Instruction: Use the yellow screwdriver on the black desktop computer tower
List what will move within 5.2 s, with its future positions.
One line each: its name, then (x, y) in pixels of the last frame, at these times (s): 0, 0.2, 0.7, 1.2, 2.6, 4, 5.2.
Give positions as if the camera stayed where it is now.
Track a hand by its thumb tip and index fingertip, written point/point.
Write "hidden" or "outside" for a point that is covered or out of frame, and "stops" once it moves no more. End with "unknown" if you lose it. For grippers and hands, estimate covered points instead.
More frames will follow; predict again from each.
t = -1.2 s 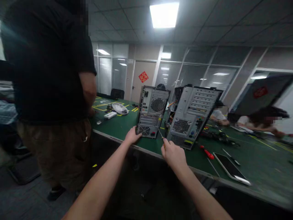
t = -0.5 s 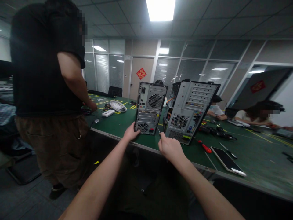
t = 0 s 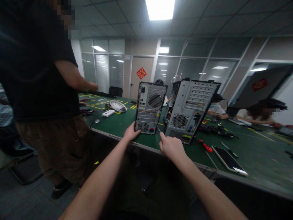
yellow and black screwdriver: (162, 134) (162, 135) (162, 135) (156, 146) (156, 163) stops
left hand: (140, 131)/(135, 122) (140, 131)/(135, 122) (140, 131)/(136, 122) (133, 128)/(132, 121) (130, 124)/(131, 124) (149, 141)/(148, 140) (149, 141)/(148, 139)
right hand: (162, 140)/(161, 133) (162, 139)/(162, 134) (161, 137)/(163, 134) (157, 151)/(157, 148) (156, 171)/(157, 163) (157, 174)/(157, 164) (157, 175)/(158, 165)

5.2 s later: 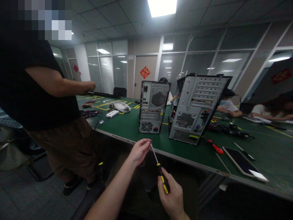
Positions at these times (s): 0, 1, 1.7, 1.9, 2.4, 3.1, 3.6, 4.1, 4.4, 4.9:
yellow and black screwdriver: (160, 168) (160, 168) (160, 168) (160, 167) (160, 167) (160, 168) (160, 167) (153, 158) (147, 147) (144, 144)
left hand: (150, 142)/(150, 141) (151, 143)/(151, 141) (151, 142)/(152, 141) (151, 143)/(152, 141) (151, 143)/(152, 141) (151, 143)/(152, 141) (151, 143)/(149, 142) (147, 136)/(144, 135) (144, 131)/(139, 133) (144, 131)/(139, 130)
right hand: (160, 179)/(161, 168) (161, 179)/(161, 169) (162, 178)/(162, 168) (162, 178)/(161, 168) (161, 178)/(161, 168) (162, 178)/(161, 169) (161, 178)/(160, 169) (154, 165)/(154, 157) (149, 153)/(148, 149) (145, 148)/(145, 146)

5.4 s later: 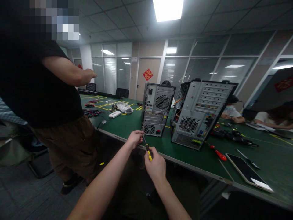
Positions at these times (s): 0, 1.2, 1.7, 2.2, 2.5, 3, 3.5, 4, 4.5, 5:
right hand: (149, 152)/(148, 149) (149, 150)/(148, 149) (148, 149)/(148, 148) (148, 148)/(148, 147) (148, 147)/(148, 146) (149, 146)/(148, 146) (148, 146)/(148, 146) stops

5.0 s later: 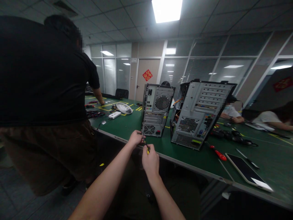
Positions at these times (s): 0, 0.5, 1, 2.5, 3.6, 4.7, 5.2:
right hand: (146, 146)/(145, 148) (144, 150)/(146, 151) (143, 146)/(142, 153) (142, 152)/(145, 152) (146, 151)/(146, 153) (146, 151)/(146, 153) (142, 156)/(145, 149)

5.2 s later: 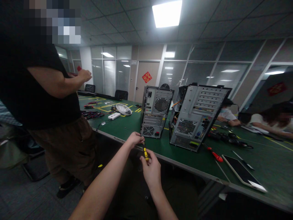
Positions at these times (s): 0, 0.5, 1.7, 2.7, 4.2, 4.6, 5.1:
left hand: (145, 137)/(142, 134) (146, 137)/(143, 135) (145, 135)/(143, 135) (139, 128)/(141, 126) stops

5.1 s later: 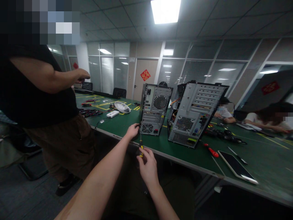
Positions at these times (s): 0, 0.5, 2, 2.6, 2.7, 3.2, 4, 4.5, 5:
right hand: (140, 156)/(139, 148) (140, 155)/(139, 147) (143, 145)/(144, 147) (144, 149)/(143, 143) (144, 150)/(143, 143) (143, 148)/(145, 145) (141, 155)/(140, 149) (142, 156)/(139, 148) (142, 153)/(141, 148)

